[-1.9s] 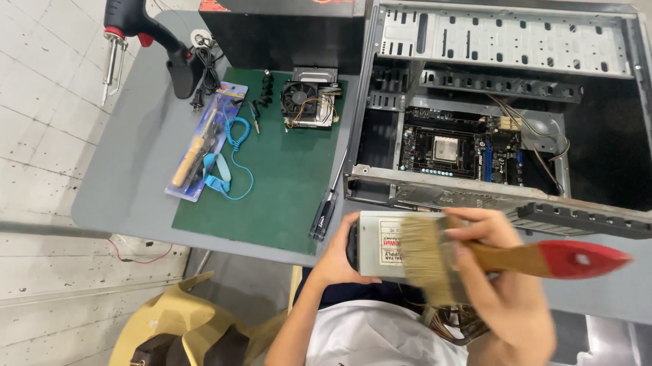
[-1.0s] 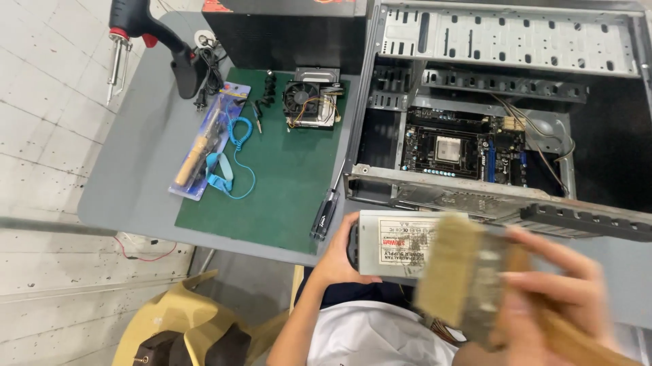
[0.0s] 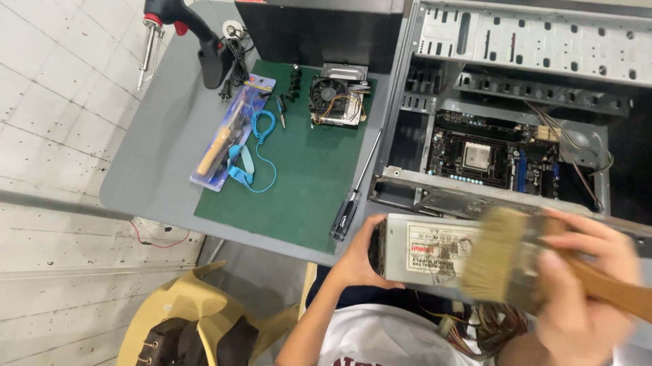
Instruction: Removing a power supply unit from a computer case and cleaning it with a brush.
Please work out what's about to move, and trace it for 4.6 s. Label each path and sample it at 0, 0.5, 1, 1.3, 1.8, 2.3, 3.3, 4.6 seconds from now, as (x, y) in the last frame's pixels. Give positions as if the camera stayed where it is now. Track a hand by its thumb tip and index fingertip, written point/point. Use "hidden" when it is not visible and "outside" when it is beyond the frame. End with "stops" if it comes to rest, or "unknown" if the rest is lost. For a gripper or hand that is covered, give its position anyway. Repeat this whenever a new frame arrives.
gray metal power supply unit: (436, 254) (431, 252) (423, 253) (412, 251) (437, 252) (434, 258) (440, 239) (436, 244)
wooden paintbrush with red tip: (550, 264) (509, 279) (480, 261) (486, 282) (570, 288) (576, 311) (427, 304) (498, 345)
left hand: (401, 286)/(390, 217) (398, 284)/(386, 215) (399, 284)/(387, 216) (398, 283)/(387, 215) (399, 283)/(389, 215) (398, 290)/(383, 222) (391, 273)/(391, 208) (388, 271)/(392, 214)
right hand: (545, 257)/(542, 247) (497, 265)/(490, 259) (465, 249)/(460, 243) (475, 261)/(465, 259) (552, 271)/(553, 260) (582, 301)/(577, 293) (426, 316)/(426, 313) outside/(484, 365)

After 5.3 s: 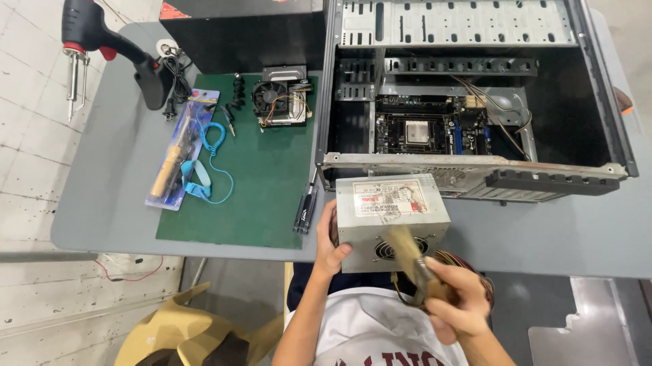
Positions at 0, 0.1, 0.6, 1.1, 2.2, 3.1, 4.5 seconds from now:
wooden paintbrush with red tip: (433, 287) (414, 287) (430, 290) (467, 299) (518, 305) (483, 315) (466, 301)
right hand: (446, 323)/(431, 304) (434, 314)/(421, 304) (445, 309)/(436, 312) (478, 315)/(465, 307) (487, 308)/(500, 314) (462, 308)/(467, 322) (449, 310)/(443, 311)

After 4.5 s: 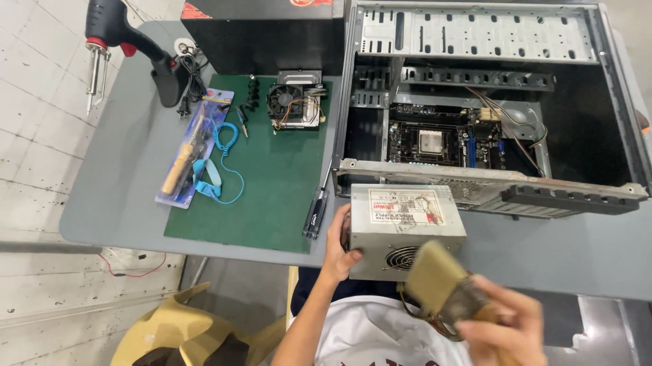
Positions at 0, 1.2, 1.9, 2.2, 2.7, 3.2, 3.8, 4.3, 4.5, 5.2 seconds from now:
wooden paintbrush with red tip: (477, 317) (496, 319) (448, 300) (517, 322) (411, 300) (496, 303) (412, 287) (547, 317) (456, 298) (508, 320)
right hand: (458, 325)/(453, 326) (480, 302)/(469, 317) (433, 315)/(433, 289) (489, 328)/(510, 303) (404, 308)/(391, 326) (468, 303)/(493, 279) (404, 295)/(393, 300) (527, 298)/(540, 308) (450, 296)/(450, 297) (492, 330)/(495, 313)

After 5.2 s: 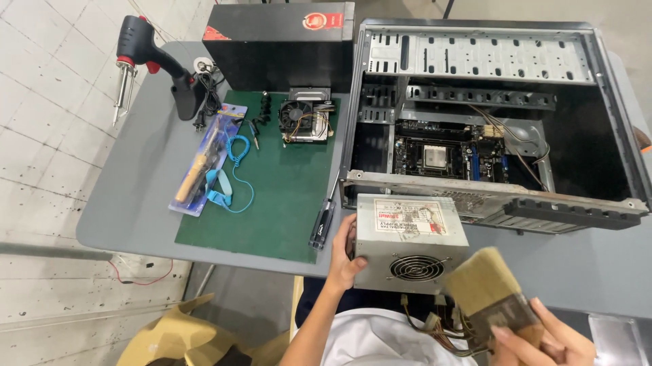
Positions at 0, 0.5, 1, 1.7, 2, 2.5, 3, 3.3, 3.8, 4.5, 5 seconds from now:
gray metal power supply unit: (410, 240) (411, 237) (413, 238) (415, 250) (423, 248) (410, 255) (400, 275) (394, 274) (394, 270) (403, 268) (403, 272)
wooden paintbrush with red tip: (511, 330) (483, 297) (434, 299) (491, 299) (482, 302) (475, 295) (484, 297) (502, 295) (449, 304) (457, 323) (470, 312)
left hand: (363, 262)/(368, 213) (366, 262)/(367, 213) (367, 263)/(367, 214) (378, 284)/(367, 227) (396, 292)/(372, 230) (393, 304)/(364, 239) (379, 284)/(351, 238) (366, 263)/(349, 238) (364, 261)/(338, 237) (366, 257)/(349, 242) (366, 257)/(356, 250)
right hand: (496, 341)/(498, 324) (462, 304)/(478, 288) (428, 321)/(420, 317) (503, 295)/(471, 265) (495, 303)/(466, 269) (481, 289)/(447, 270) (496, 292)/(459, 260) (523, 289)/(488, 259) (466, 290)/(424, 272) (484, 300)/(437, 294) (473, 313)/(495, 278)

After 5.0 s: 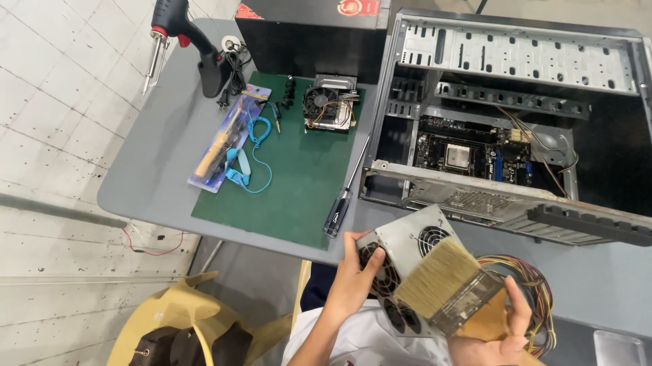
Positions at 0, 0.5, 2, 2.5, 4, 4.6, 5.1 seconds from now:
gray metal power supply unit: (416, 268) (421, 283) (429, 281) (436, 277) (436, 278) (439, 275) (436, 281)
wooden paintbrush with red tip: (481, 315) (512, 310) (509, 322) (433, 306) (444, 291) (428, 303) (499, 311)
left hand: (381, 249)/(370, 242) (389, 307)/(377, 256) (395, 277)/(416, 237) (393, 273)/(417, 237) (396, 273)/(418, 236) (385, 274)/(418, 237) (391, 273)/(420, 236)
right hand: (484, 315)/(509, 283) (564, 329)/(536, 271) (515, 341)/(523, 294) (432, 311)/(421, 316) (418, 316)/(431, 315) (417, 348)/(431, 329) (496, 335)/(490, 312)

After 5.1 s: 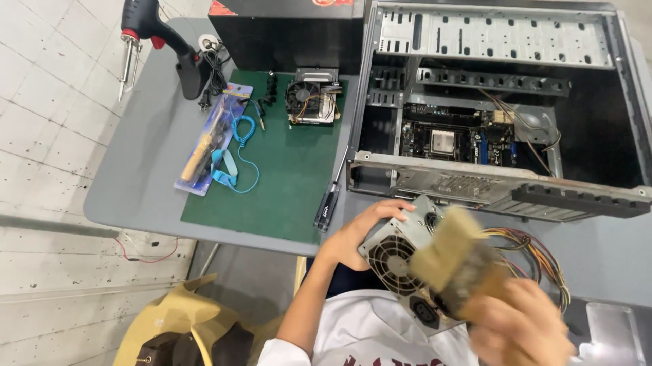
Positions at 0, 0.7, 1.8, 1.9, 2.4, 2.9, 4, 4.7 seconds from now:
wooden paintbrush with red tip: (484, 290) (447, 327) (455, 321) (459, 316) (446, 322) (463, 351) (455, 300) (460, 275)
right hand: (481, 313)/(476, 291) (465, 361)/outside (446, 346)/(455, 342) (444, 340)/(460, 329) (431, 352)/(437, 313) (469, 354)/(464, 358) (405, 310)/(450, 288) (408, 280)/(445, 263)

